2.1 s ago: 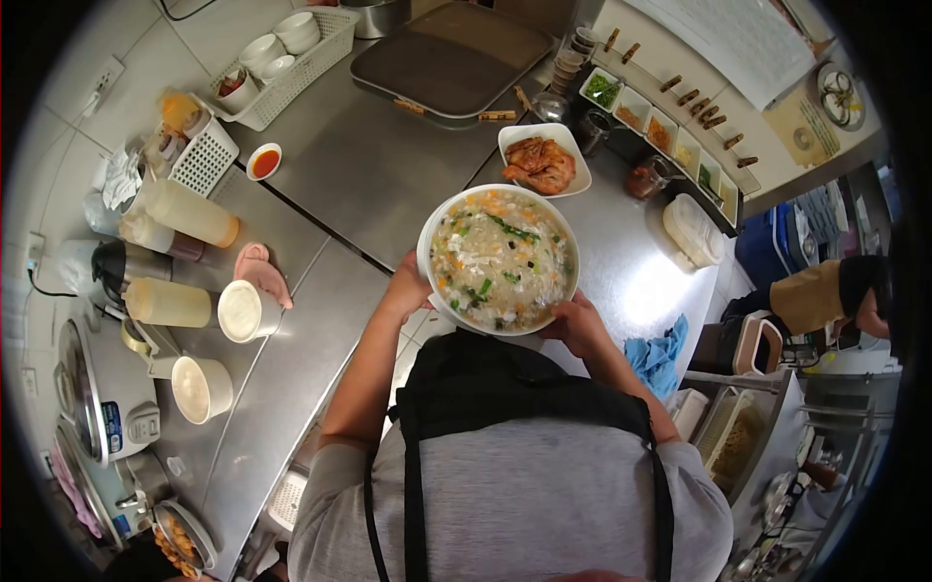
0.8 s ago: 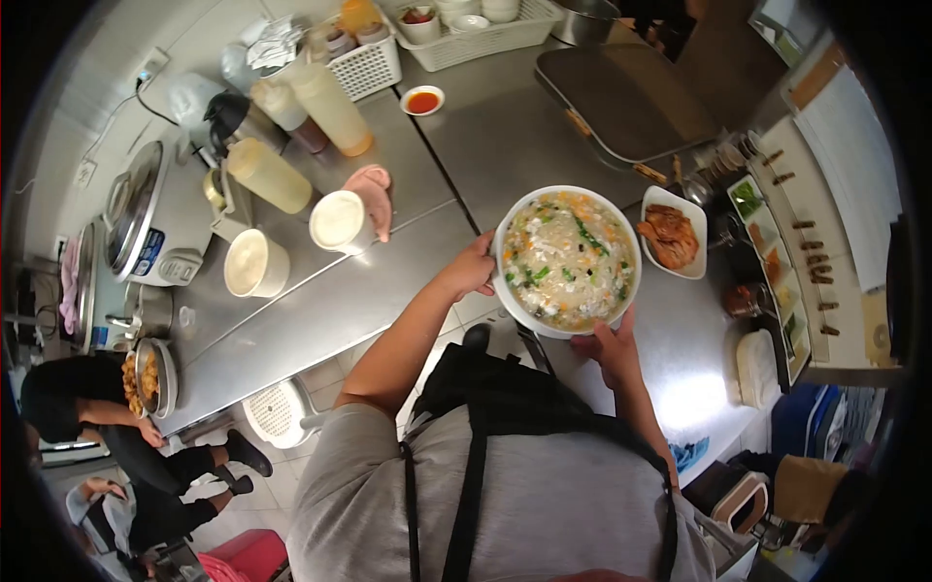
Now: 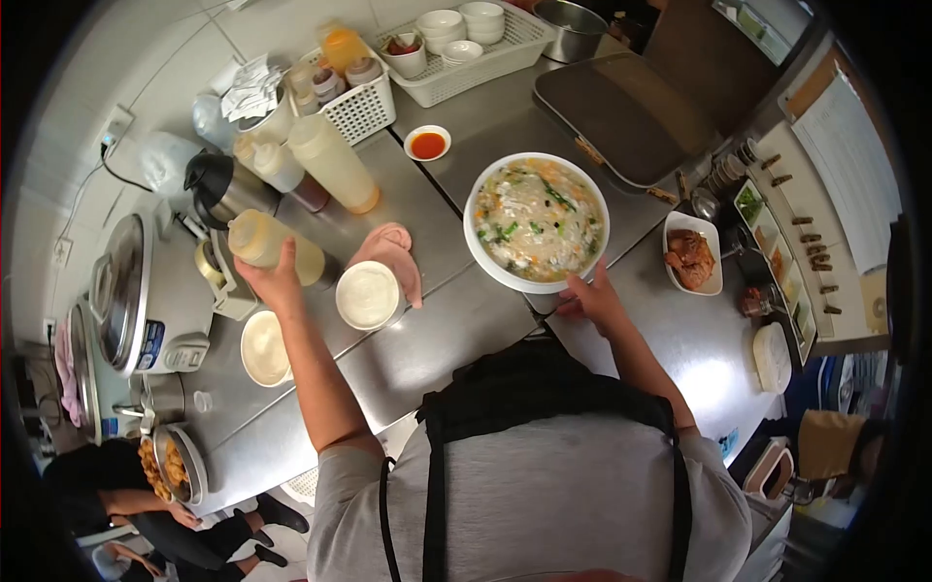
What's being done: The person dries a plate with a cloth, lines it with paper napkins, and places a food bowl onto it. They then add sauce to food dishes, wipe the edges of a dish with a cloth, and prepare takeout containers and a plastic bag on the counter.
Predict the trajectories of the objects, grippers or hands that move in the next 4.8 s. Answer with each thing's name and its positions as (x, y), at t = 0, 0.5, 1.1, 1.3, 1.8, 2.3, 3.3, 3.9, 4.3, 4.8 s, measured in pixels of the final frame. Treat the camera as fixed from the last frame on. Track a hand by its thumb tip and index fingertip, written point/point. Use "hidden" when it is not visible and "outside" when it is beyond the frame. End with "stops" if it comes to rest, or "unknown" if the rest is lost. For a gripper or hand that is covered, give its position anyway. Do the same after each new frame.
round white plate: (524, 285) (472, 233) (472, 233) (472, 233) (472, 233) (472, 233) (472, 233) hidden hidden hidden
pale yellow squeeze bottle: (277, 247) (245, 187) (243, 21) (267, 27) (293, 47) stops
amber squeeze bottle of dark oil: hidden hidden hidden hidden hidden hidden hidden (228, 98) (589, 231) (667, 288)
left hand: (288, 237)/(241, 240) (246, 174)/(201, 174) (256, 5)/(206, 27) (276, 12)/(241, 17) (302, 74)/(286, 57) (292, 126)/(276, 106) (243, 146)/(239, 138) (195, 96)/(177, 68) (571, 239)/(576, 184) (478, 201)/(479, 179)
right hand: (572, 277)/(590, 257) (612, 281)/(617, 261) (622, 305)/(626, 285) (621, 304)/(625, 286) (615, 295)/(619, 275) (602, 304)/(605, 279) (603, 311)/(604, 286) (563, 286)/(563, 237) (588, 284)/(621, 215) (667, 324)/(685, 270)

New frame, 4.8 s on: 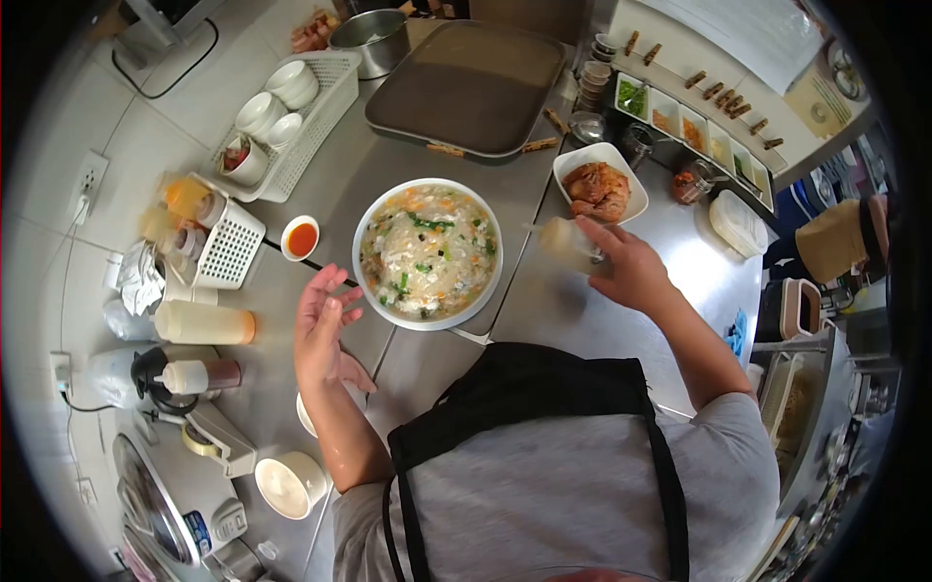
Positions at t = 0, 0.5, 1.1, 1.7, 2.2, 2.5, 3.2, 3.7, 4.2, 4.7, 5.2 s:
amber squeeze bottle of dark oil: (577, 246) (525, 201) (555, 227) (537, 209) (669, 220) (678, 205) (674, 213) (501, 237) (241, 325) (222, 354) (224, 354)
left hand: (332, 297)/(332, 268) (302, 356)/(299, 328) (287, 359)/(287, 331) (292, 354)/(287, 328) (303, 346)/(298, 321) (298, 351)/(293, 324) (313, 354)/(304, 328) (464, 325)/(424, 255) (234, 332)/(207, 318) (199, 348)/(180, 350) (377, 286)/(382, 300)
right hand: (600, 278)/(583, 218) (527, 215)/(487, 186) (556, 241)/(498, 223) (552, 236)/(518, 181) (685, 240)/(665, 189) (684, 224)/(662, 178) (686, 242)/(682, 194) (516, 293)/(517, 207) (512, 154)/(508, 139) (539, 134)/(542, 129) (595, 240)/(599, 250)

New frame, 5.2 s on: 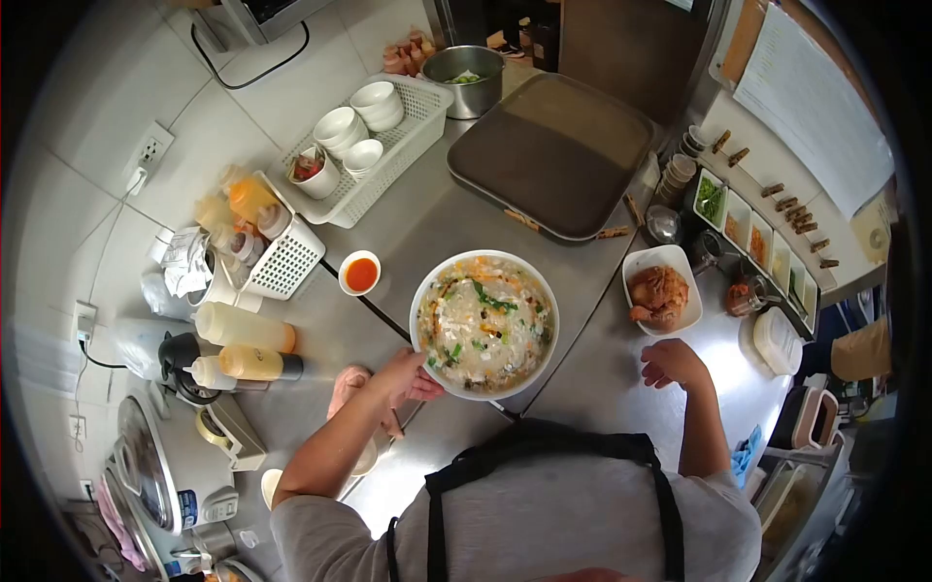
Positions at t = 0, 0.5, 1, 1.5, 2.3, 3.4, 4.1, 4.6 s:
large white bowl of noodle soup: (484, 324) (483, 325) (472, 271) (446, 232) stops
round white plate: hidden hidden (488, 333) (470, 288) (473, 278) stops
white dish of fried chicken: (661, 291) (660, 292) (652, 287) (601, 309) (563, 307) (546, 315) (520, 313) (521, 312)
blue cloth: (747, 455) (747, 455) hidden hidden hidden (688, 403) (650, 347) (633, 326)
left hand: (430, 348)/(431, 359) (468, 383)/(454, 373) (456, 326)/(438, 321) (435, 279)/(420, 282) (421, 287)/(423, 288) (513, 295)/(517, 301) (479, 299)/(492, 302) (473, 308)/(484, 313)
right hand: (645, 350)/(647, 358) (677, 323)/(683, 309) (674, 318)/(678, 299) (629, 336)/(636, 310) (636, 325)/(637, 311) (700, 371)/(695, 367) (650, 322)/(648, 310) (596, 310)/(595, 294)

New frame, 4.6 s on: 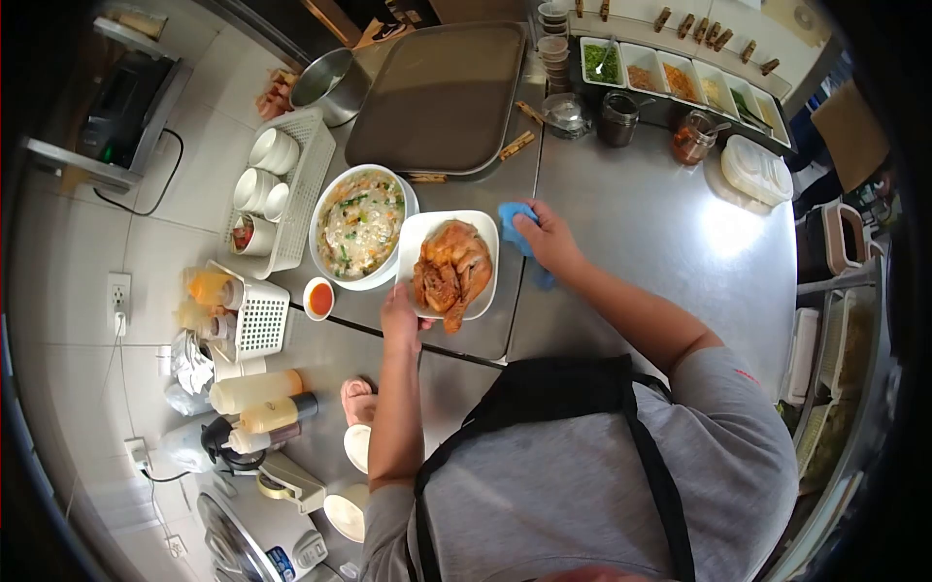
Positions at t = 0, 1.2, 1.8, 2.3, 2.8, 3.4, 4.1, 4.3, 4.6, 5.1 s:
white dish of fried chicken: (449, 265) (477, 268) (464, 272) (499, 275) (494, 276) (464, 250) (455, 274) stops
blue cloth: (520, 230) (473, 208) (483, 209) (495, 218) (550, 234) (541, 283) (561, 288) stops
wooden clothespin: (428, 178) (428, 178) (428, 178) (428, 178) (428, 178) (428, 178) (421, 181) (487, 117) (604, 26) hidden
left hand: (401, 283)/(418, 282) (426, 280)/(437, 283) (415, 283)/(426, 286) (428, 273)/(443, 285) (440, 274)/(455, 282) (420, 273)/(440, 276) (409, 290)/(428, 293) stops
right hand: (513, 228)/(507, 214) (473, 215)/(466, 205) (475, 216)/(473, 206) (476, 224)/(475, 211) (514, 226)/(519, 222) (519, 255)/(518, 258) (430, 192)/(429, 187) (483, 190)/(476, 179) (600, 23)/(601, 13) (599, 22)/(601, 14)

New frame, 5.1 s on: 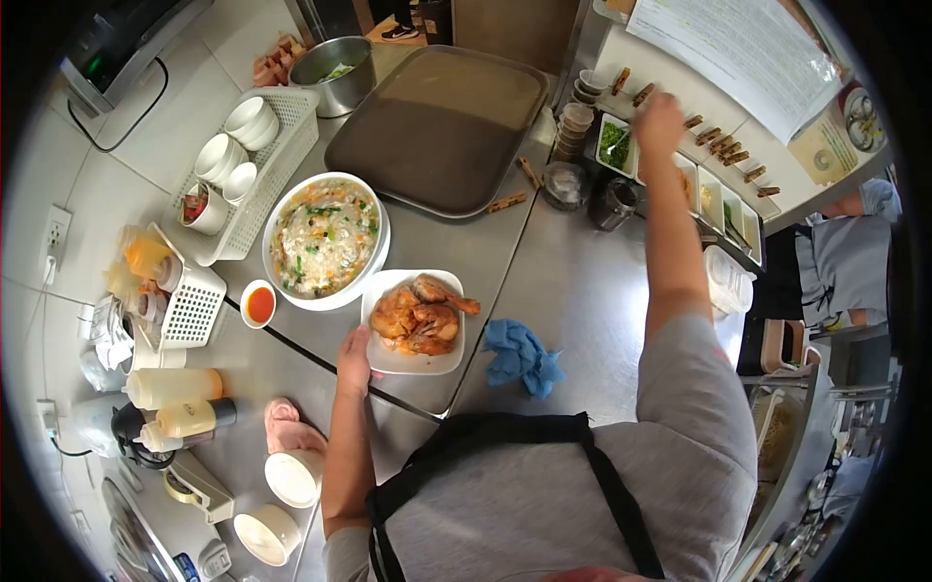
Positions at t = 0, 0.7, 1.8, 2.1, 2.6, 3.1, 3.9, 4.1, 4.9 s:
white dish of fried chicken: (415, 320) (417, 322) (413, 318) (431, 299) (468, 252) stops
white lidded takeout tub: (296, 477) (296, 477) (296, 477) (296, 477) (296, 477) (296, 477) (296, 477) (282, 481) (267, 499)
wooden clothespin: (507, 201) (709, 159) hidden hidden hidden hidden hidden hidden hidden
wooden clothespin: (529, 173) (529, 173) (524, 165) (542, 153) (770, 193) hidden hidden hidden hidden
left hand: (363, 325)/(378, 330) (362, 325)/(375, 328) (357, 328)/(369, 331) (380, 315)/(399, 323) (463, 369)/(440, 343) (424, 479)/(397, 466) (329, 524)/(293, 513) (314, 516)/(283, 505) (298, 509)/(267, 525)
right hand: (636, 111)/(641, 104) (710, 166)/(708, 162) (538, 179)/(541, 174) (584, 158)/(584, 155) (782, 195)/(781, 196) (669, 241)/(668, 216) (361, 447)/(344, 439) (334, 452)/(330, 445) (233, 196)/(237, 187)

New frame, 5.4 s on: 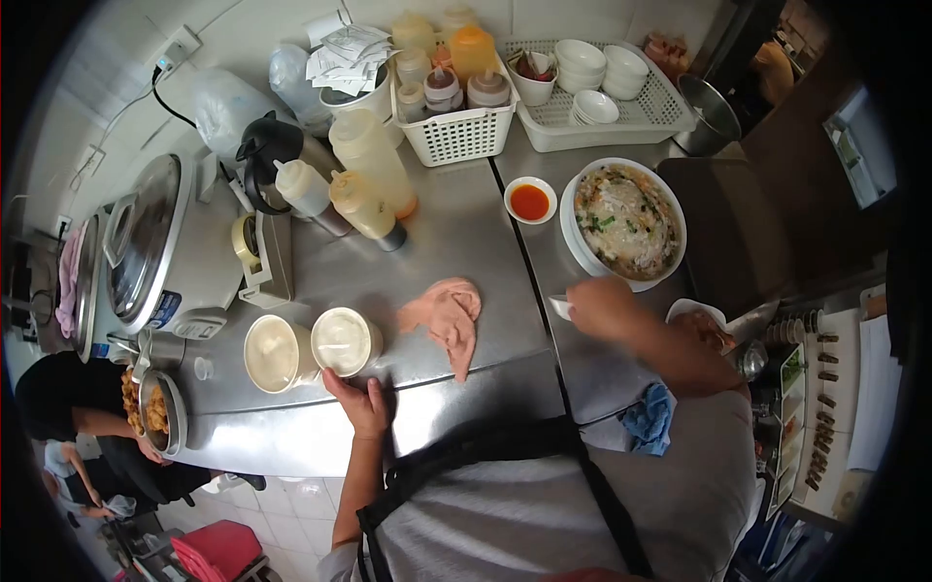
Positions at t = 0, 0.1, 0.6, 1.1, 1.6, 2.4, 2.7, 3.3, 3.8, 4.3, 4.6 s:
small white sauce dish: (564, 306) (578, 301) (583, 318) stops
squeeze bottle of dark brown sauce: (443, 90) (443, 90) (433, 72) (443, 58) (502, 301) (629, 325) (637, 326) (636, 324) (644, 321) (612, 232) (451, 51)
right hand: (573, 309)/(578, 306) (572, 325)/(580, 318) (422, 101)/(440, 61) (435, 39)/outside (484, 302)/(522, 233) (653, 361)/(645, 312) (667, 348)/(659, 324) (668, 333)/(661, 323) (672, 346)/(664, 327) (606, 277)/(624, 206) (432, 87)/(471, 35)

